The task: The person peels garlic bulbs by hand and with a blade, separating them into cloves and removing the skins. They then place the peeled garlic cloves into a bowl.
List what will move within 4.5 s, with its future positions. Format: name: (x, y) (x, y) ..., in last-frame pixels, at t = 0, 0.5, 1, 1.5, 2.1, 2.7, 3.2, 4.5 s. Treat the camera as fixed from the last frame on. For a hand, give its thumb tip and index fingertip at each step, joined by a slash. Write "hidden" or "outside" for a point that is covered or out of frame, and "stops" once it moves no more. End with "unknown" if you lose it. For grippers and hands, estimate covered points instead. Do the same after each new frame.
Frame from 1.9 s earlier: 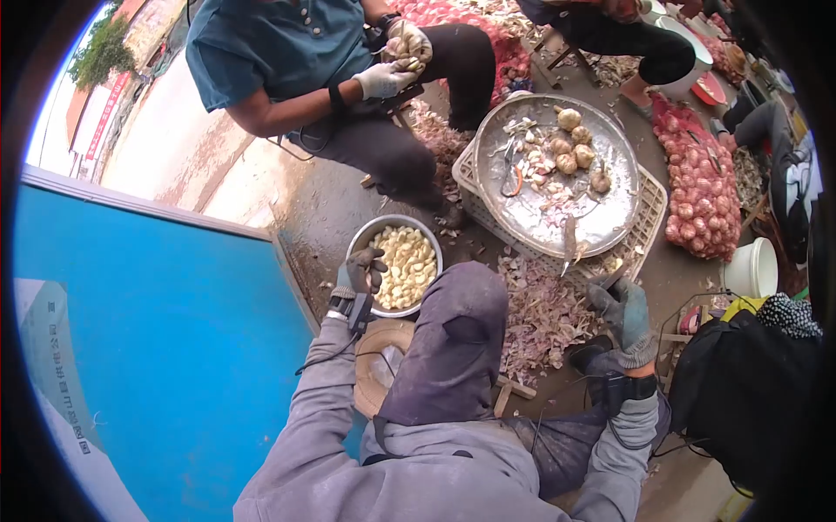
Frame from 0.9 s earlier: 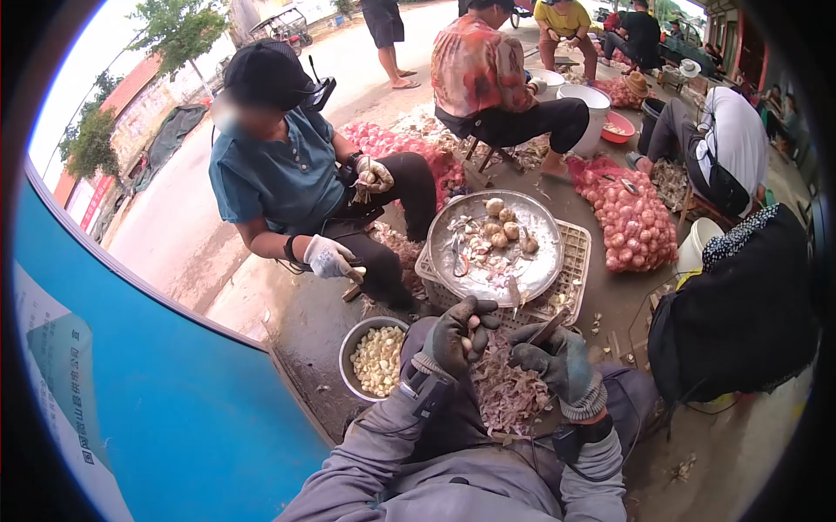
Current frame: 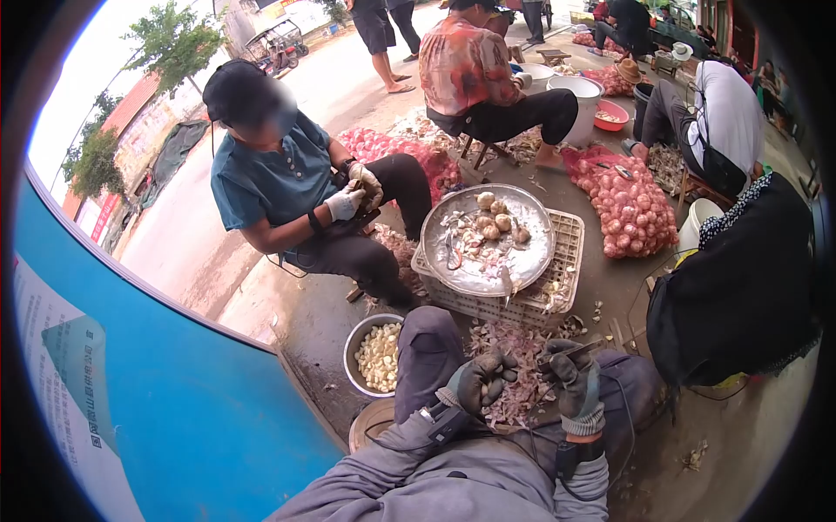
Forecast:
flat metal blade: (575, 350) (566, 356) (565, 354) (544, 360) (547, 363) (547, 352) (545, 358) (553, 362)
left hand: (494, 356)/(513, 362) (497, 364)/(514, 359) (513, 382)/(516, 358) (516, 380)/(517, 360) (496, 364)/(508, 363) (484, 354)/(509, 354) (497, 357)/(523, 359) (508, 372)/(516, 364)
right hand: (561, 356)/(552, 347) (551, 359)/(544, 354) (550, 359)/(542, 353) (535, 363)/(527, 355) (540, 359)/(531, 353) (531, 355)/(528, 346) (527, 360)/(524, 351) (535, 365)/(530, 356)

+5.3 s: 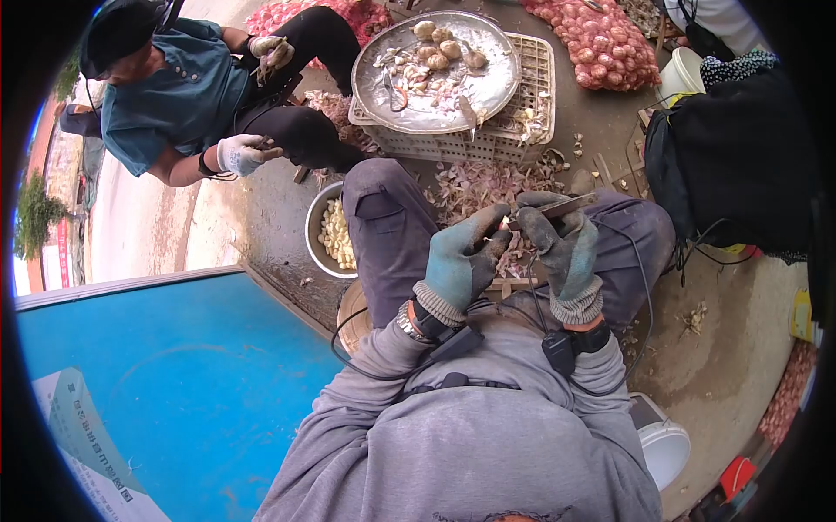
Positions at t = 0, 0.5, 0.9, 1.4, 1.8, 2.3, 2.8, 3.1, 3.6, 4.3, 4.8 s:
flat metal blade: (556, 209) (560, 211) (570, 208) (560, 219) (569, 219) (560, 219) (569, 211) (557, 212) (555, 207) (532, 212) (522, 212)
left hand: (507, 234)/(506, 211) (512, 252)/(515, 228) (502, 234)/(507, 222) (507, 253)/(513, 222) (512, 239)/(520, 220) (508, 237)/(509, 214) (499, 228)/(503, 209) (508, 239)/(509, 210) (505, 240)/(514, 204) (302, 197)/(319, 185) (344, 243)/(352, 239)
right hand: (532, 213)/(525, 199) (541, 216)/(528, 209) (557, 210)/(545, 204) (532, 224)/(528, 215) (546, 223)/(540, 215) (540, 220)/(534, 210) (545, 214)/(540, 201) (526, 220)/(526, 201) (536, 214)/(527, 209) (515, 225)/(511, 226) (503, 227)/(500, 224)

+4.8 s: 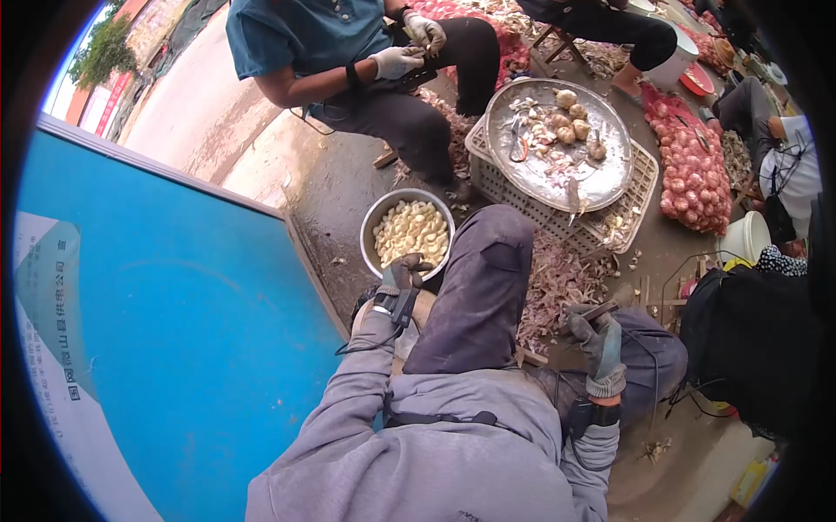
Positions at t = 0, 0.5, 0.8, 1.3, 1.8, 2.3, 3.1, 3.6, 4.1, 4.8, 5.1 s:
flat metal blade: (594, 312) (590, 307) (594, 309) (599, 313) (672, 278) (700, 185) (681, 195) (682, 196) (684, 200) (695, 204) (686, 205)
pink-skinned garlic clove: hidden hidden hidden (409, 219) (567, 178) (641, 170) (638, 188) (637, 189) (645, 194) (655, 202) (650, 203)
left hand: (411, 253)/(419, 252) (383, 256)/(399, 259) (404, 257)/(417, 260) (403, 202)/(419, 201) (549, 154)/(577, 171) (638, 166)/(650, 171) (639, 200)/(645, 183) (642, 201)/(643, 188) (649, 203)/(650, 184) (652, 215)/(652, 191) (648, 213)/(649, 199)
right hand: (575, 317)/(571, 313) (572, 313)/(570, 308) (578, 315)/(572, 313) (583, 317)/(577, 314) (653, 283)/(642, 273) (686, 181)/(675, 174) (660, 190)/(661, 180) (666, 189)/(662, 181) (687, 198)/(668, 184) (684, 195)/(676, 188) (673, 197)/(668, 192)

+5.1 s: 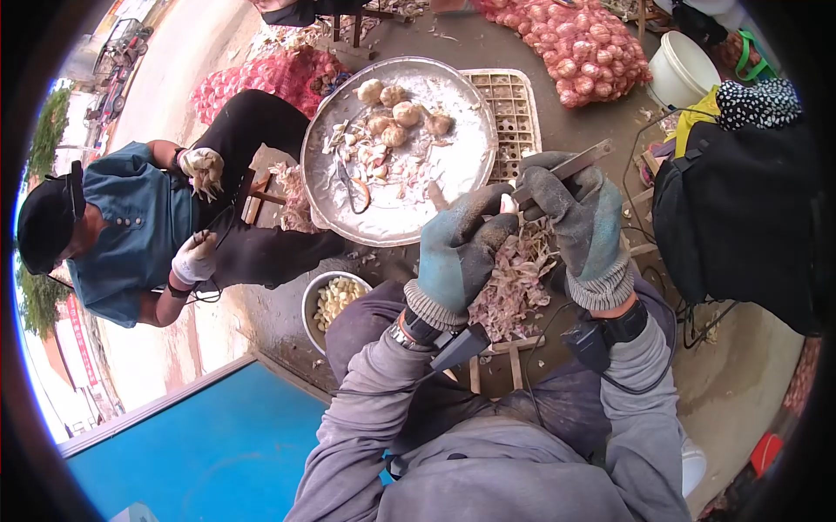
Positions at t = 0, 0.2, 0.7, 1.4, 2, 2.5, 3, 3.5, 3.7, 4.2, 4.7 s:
flat metal blade: (567, 170) (574, 164) (594, 159) (564, 178) (572, 181) (582, 175) (575, 178) (574, 184) (570, 184) (580, 178) (573, 179)
right hand: (535, 178)/(527, 167) (550, 169)/(534, 165) (573, 160)/(553, 156) (539, 184)/(529, 171) (548, 187)/(531, 178) (569, 175)/(546, 169) (554, 183)/(536, 175) (545, 188)/(539, 173) (543, 190)/(536, 174) (561, 183)/(547, 168) (545, 191)/(539, 181)

